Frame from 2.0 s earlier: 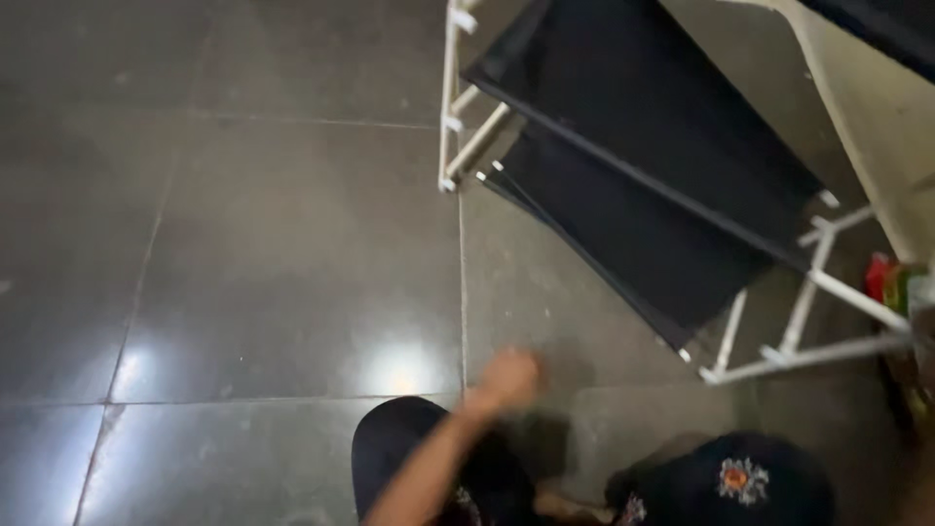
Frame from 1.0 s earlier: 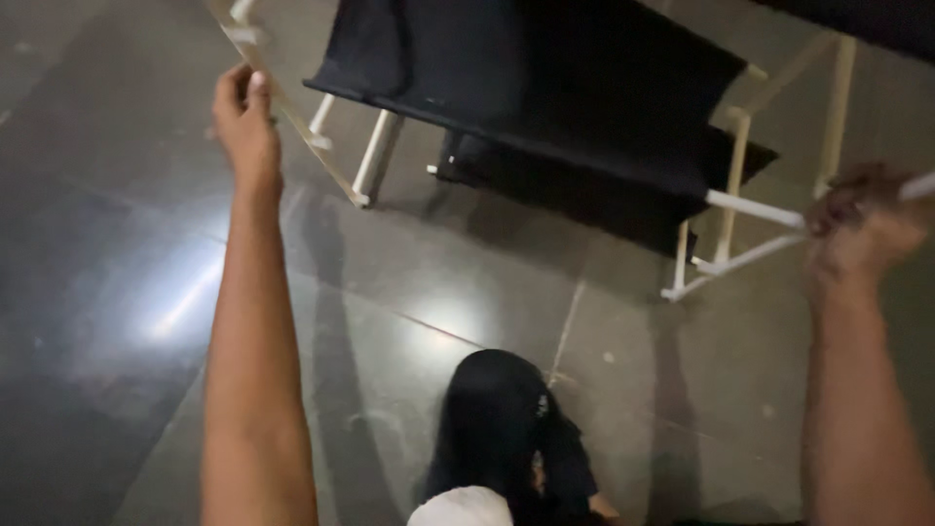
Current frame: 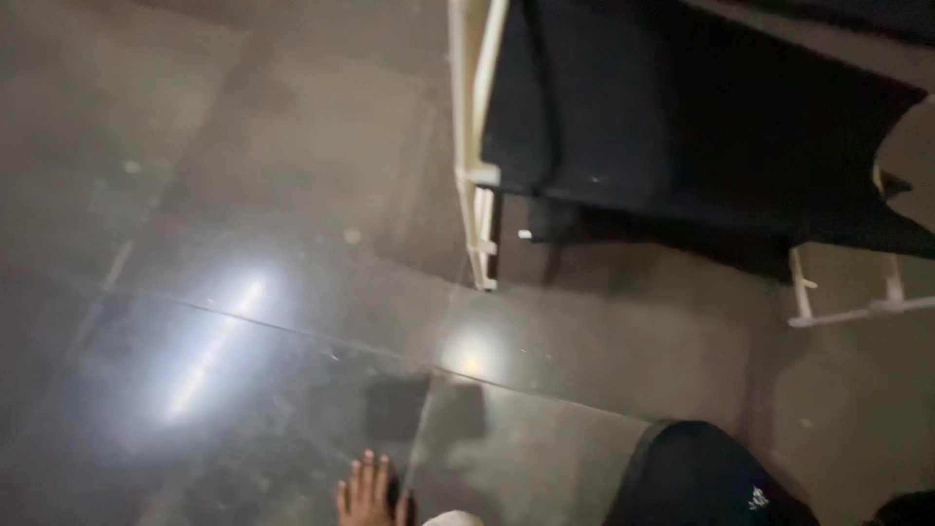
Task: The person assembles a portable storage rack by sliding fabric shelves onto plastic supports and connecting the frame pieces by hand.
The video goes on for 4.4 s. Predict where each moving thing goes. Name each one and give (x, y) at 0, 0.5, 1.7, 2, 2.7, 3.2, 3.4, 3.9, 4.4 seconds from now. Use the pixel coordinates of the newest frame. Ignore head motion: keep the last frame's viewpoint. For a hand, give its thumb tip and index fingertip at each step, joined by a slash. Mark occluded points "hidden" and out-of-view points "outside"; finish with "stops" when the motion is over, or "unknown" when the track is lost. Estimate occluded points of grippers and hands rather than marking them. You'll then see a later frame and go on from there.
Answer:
white plastic storage rack with black fabric shelves: (687, 131) (687, 131) (718, 192) (711, 195) (719, 203) (714, 193) (714, 193) (710, 210) (715, 213)
left hand: (409, 487)/(382, 447) (421, 436)/(418, 413) (489, 226)/(498, 209) (492, 219)/(473, 207) (537, 225)/(547, 240) (576, 226)/(577, 263) (596, 223)/(583, 262) (612, 259)/(597, 294) (612, 289)/(600, 290)
right hand: (794, 213)/(824, 187) (749, 267)/(808, 217) (756, 264)/(743, 254) (752, 298)/(743, 272) (735, 307)/(743, 288) (744, 273)/(748, 276) (733, 274)/(753, 271) (685, 290)/(700, 270) (618, 275)/(593, 251)

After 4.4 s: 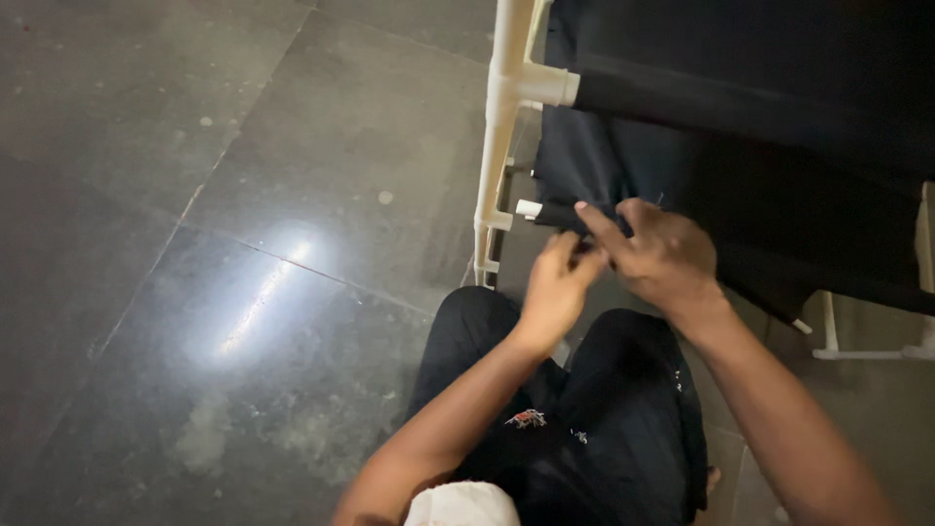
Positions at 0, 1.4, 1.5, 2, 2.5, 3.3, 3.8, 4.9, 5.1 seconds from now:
white plastic storage rack with black fabric shelves: (723, 168) (721, 152) (721, 151) (726, 147) (729, 142) (731, 147) (740, 158) (674, 156) (683, 169)
left hand: (600, 247)/(591, 246) (497, 188)/(497, 160) (495, 186)/(495, 158) (494, 188)/(495, 156) (494, 185)/(496, 156) (490, 183)/(498, 151) (513, 180)/(510, 148) (846, 322)/(856, 276) (848, 336)/(901, 304)
right hand: (609, 232)/(582, 205) (604, 211)/(594, 188) (603, 211)/(593, 188) (602, 209)/(590, 189) (602, 213)/(593, 188) (600, 213)/(587, 187) (598, 212)/(583, 186) outside (907, 355)/(918, 345)

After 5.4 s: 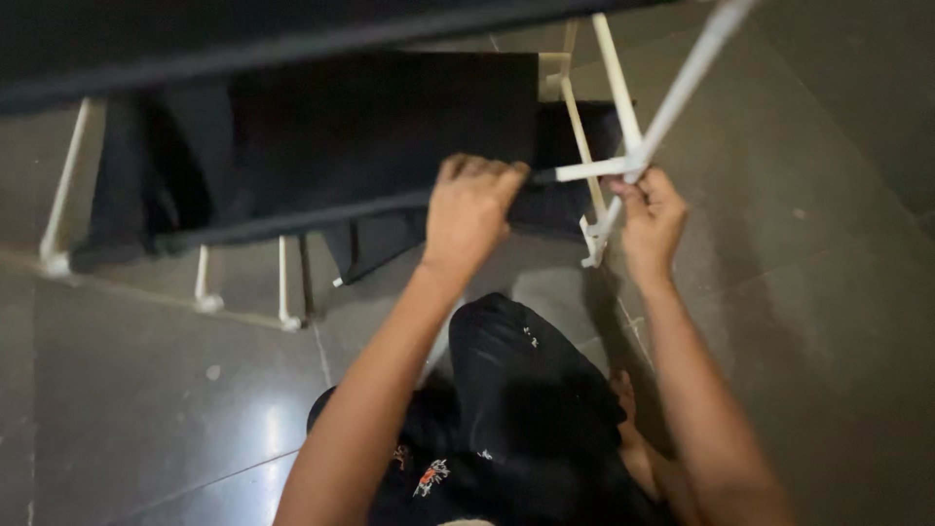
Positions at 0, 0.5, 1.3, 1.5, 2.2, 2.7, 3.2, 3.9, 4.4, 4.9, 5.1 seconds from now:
white plastic storage rack with black fabric shelves: (351, 146) (354, 80) (324, 94) (313, 101) (291, 151) (382, 119) (389, 152) (396, 158) (390, 157) (393, 145) (381, 139)
left hand: (499, 209)/(519, 168) (431, 151)/(449, 131) (452, 113)/(446, 125) (302, 132)/(323, 166) (80, 149)/(112, 182) (185, 204)/(209, 192) (368, 294)/(335, 275) (323, 289)/(302, 265) (329, 284)/(322, 266) (325, 267)/(317, 256) (322, 257)/(325, 270)
right hand: (622, 183)/(618, 175) (549, 189)/(552, 186) (423, 228)/(434, 204) (421, 242)/(424, 225) (456, 208)/(451, 195) (356, 299)/(374, 285) (389, 212)/(386, 223) (363, 219)/(359, 233) (357, 222)/(352, 237) (420, 153)/(390, 172) (390, 166)/(387, 184)

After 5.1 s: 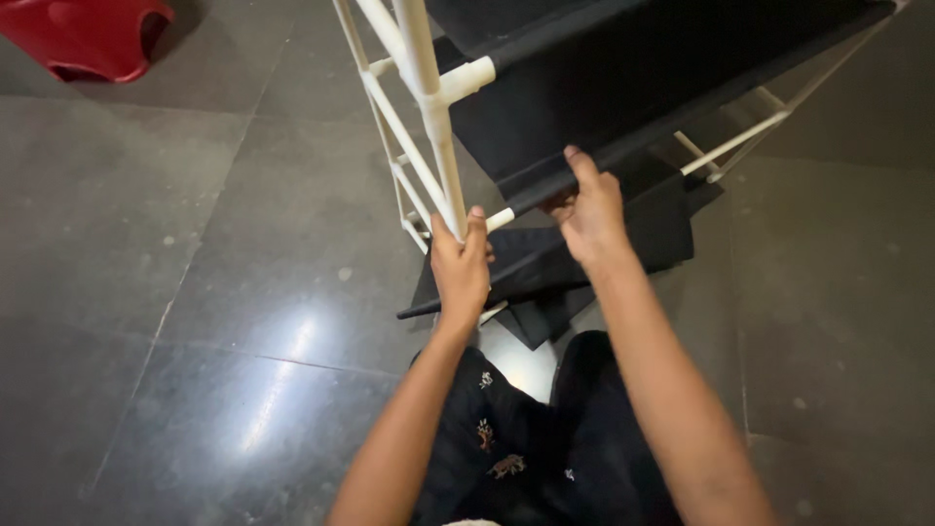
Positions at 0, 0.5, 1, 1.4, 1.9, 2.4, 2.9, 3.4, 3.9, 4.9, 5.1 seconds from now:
white plastic storage rack with black fabric shelves: (577, 117) (593, 108) (581, 125) (594, 138) (588, 154) (581, 158) (543, 157) (520, 150) (440, 167) (425, 171) (426, 170)
left hand: (478, 208)/(470, 221) (471, 212)/(463, 215) (483, 210)/(467, 205) (514, 248)/(516, 246) (497, 260)/(496, 253) (457, 259)/(456, 260) (401, 245)/(412, 248) (333, 256)/(345, 265) (407, 246)/(391, 246) (612, 213)/(626, 193) (611, 214)/(625, 194)
right hand: (570, 145)/(555, 162) (567, 154)/(560, 170) (546, 241)/(521, 249) (604, 305)/(597, 301) (547, 273)/(534, 246) (524, 252)/(525, 243) (520, 283)/(509, 265) (804, 143)/(842, 122) (691, 204)/(686, 181) (664, 235)/(653, 217) (667, 237)/(651, 217)

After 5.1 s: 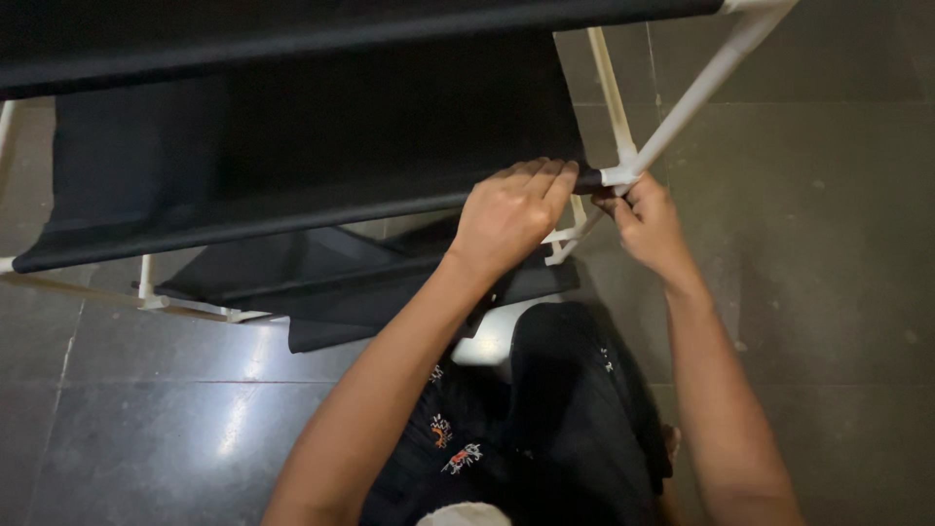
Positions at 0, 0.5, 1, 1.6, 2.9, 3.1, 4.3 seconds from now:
white plastic storage rack with black fabric shelves: (336, 146) (333, 143) (333, 146) (326, 143) (350, 115) (332, 112) (431, 99)
left hand: (552, 188)/(566, 165) (550, 194)/(565, 167) (555, 190)/(565, 164) (553, 196)/(567, 167) (322, 218)/(311, 188) (329, 224)/(310, 191) (344, 177)/(322, 99)
right hand: (616, 200)/(598, 179) (612, 198)/(598, 180) (608, 194)/(599, 178) (599, 191)/(602, 178) (607, 181)/(604, 178) (598, 194)/(601, 183) (648, 205)/(655, 196)

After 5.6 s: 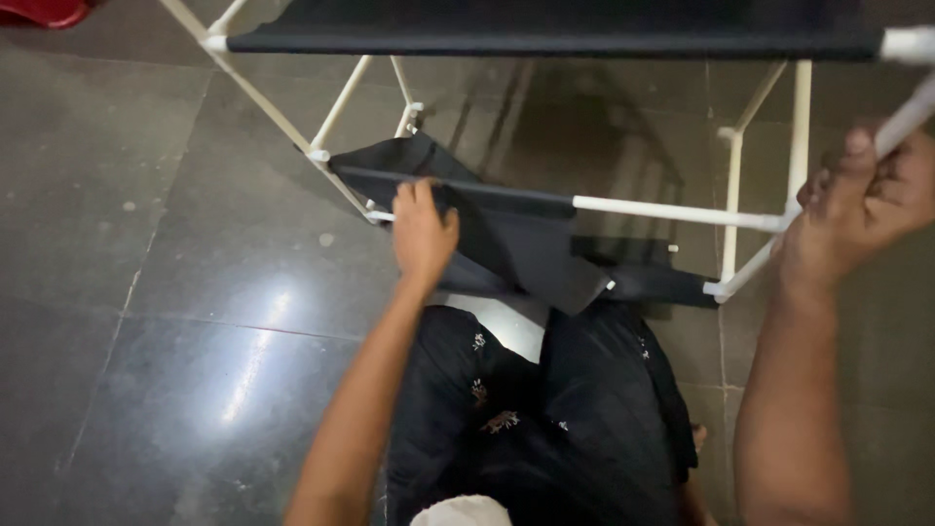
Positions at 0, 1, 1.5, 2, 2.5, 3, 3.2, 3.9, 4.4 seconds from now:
white plastic storage rack with black fabric shelves: (548, 110) (590, 64) (559, 79) (500, 71) (514, 101) (550, 102) (553, 106) (568, 108) (542, 91)
left hand: (451, 214)/(436, 182) (491, 156)/(484, 158) (502, 169)/(497, 173) (611, 151)/(539, 123) (558, 220)/(546, 183) (425, 184)/(428, 150) (451, 189)/(449, 177) (478, 183)/(482, 178) (476, 189)/(478, 186)
right hand: (855, 133)/(842, 145) (833, 200)/(799, 226) (756, 190)/(741, 199) (581, 199)/(581, 197) (600, 205)/(602, 203) (732, 214)/(769, 212) (644, 237)/(652, 211) (594, 233)/(600, 230) (580, 208)/(590, 199)

